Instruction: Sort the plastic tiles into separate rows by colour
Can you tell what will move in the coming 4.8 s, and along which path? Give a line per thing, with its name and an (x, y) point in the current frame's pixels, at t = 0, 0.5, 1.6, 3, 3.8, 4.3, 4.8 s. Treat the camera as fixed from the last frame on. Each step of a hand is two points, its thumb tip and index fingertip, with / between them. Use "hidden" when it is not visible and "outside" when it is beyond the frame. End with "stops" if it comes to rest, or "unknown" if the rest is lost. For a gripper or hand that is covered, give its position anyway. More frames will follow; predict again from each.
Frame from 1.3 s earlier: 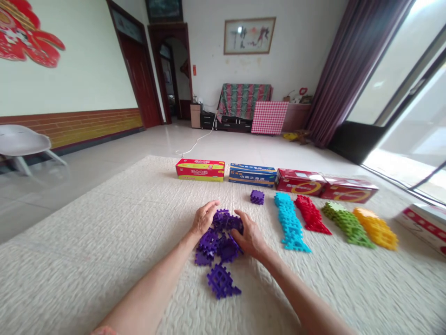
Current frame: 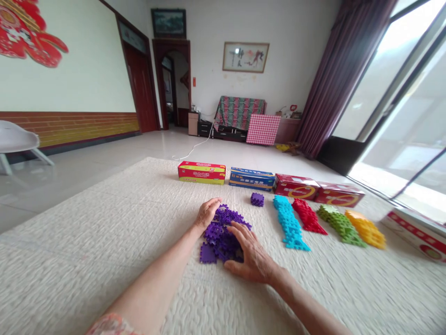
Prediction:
solid purple square tile: hidden (243, 226) (256, 223) (257, 195) stops
purple open-frame square tile: hidden hidden hidden (236, 218) (247, 206) (253, 215) (254, 217)
right hand: (228, 265)/(228, 228) (246, 232)/(243, 220) (260, 229)/(253, 213) (246, 218)/(240, 210) (252, 204)/(249, 205) (255, 219)/(252, 208) (257, 221)/(252, 211)

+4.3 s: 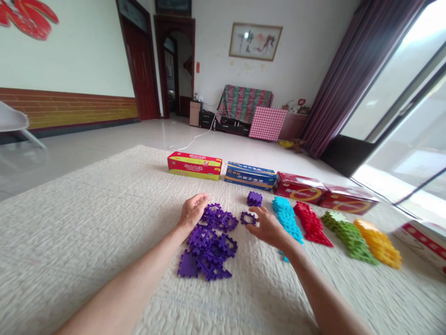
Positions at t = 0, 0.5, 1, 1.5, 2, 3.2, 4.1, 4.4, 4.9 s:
pile of purple plastic tiles: (210, 242) (210, 242) (210, 242) (210, 242) (212, 243) (220, 246) (217, 248) stops
purple open-frame square tile: (248, 219) (249, 221) (259, 193) (255, 195) stops
purple window-grid square tile: hidden hidden hidden hidden hidden (245, 217) (248, 215) (250, 218) (250, 209)
left hand: (208, 199)/(209, 197) (209, 199)/(209, 198) (209, 200)/(210, 199) (207, 200)/(209, 198) (212, 208)/(218, 203) (220, 203)/(225, 200) stops
right hand: (250, 224)/(247, 210) (252, 227)/(248, 214) (262, 197)/(258, 187) (249, 215)/(246, 205) (239, 234)/(236, 218) (244, 229)/(241, 217) (249, 230)/(248, 211) (252, 230)/(246, 215) (252, 219)/(250, 203)

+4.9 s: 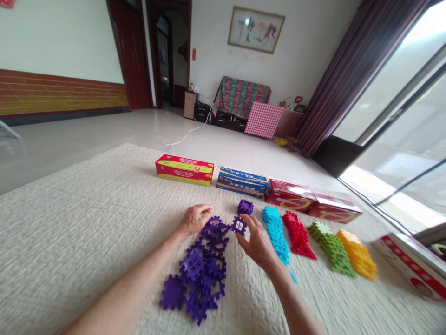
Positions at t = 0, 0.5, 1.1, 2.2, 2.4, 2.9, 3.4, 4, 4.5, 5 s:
purple window-grid square tile: (239, 225) (245, 213) (243, 211) (243, 211) (243, 211) hidden hidden hidden hidden hidden
purple square tile with round opening: hidden hidden (222, 230) (242, 235) (241, 236) (244, 217) (243, 216) (243, 216) hidden hidden
purple lattice square tile: hidden hidden hidden (210, 231) (210, 231) (210, 231) (210, 231) (209, 231) (244, 218) (244, 219)
right hand: (240, 232)/(239, 216) (245, 222)/(246, 207) (236, 226)/(232, 215) (243, 239)/(241, 228) (243, 239)/(239, 228) (247, 226)/(244, 210) (225, 231)/(219, 224) (212, 238)/(205, 223) (244, 226)/(244, 213) (244, 230)/(241, 217)

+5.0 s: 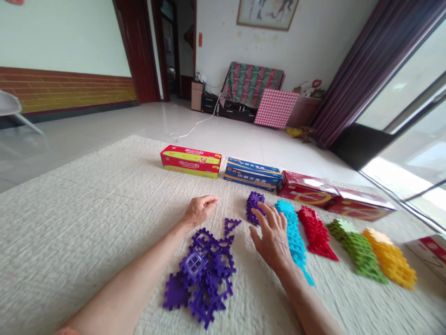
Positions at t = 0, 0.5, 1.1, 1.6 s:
left hand: (216, 204)/(219, 202) (215, 203)/(218, 200) (213, 201)/(217, 199) (206, 194)/(210, 192)
right hand: (254, 225)/(251, 211) (238, 242)/(228, 238) (233, 234)/(223, 230) (191, 284)/(193, 262)

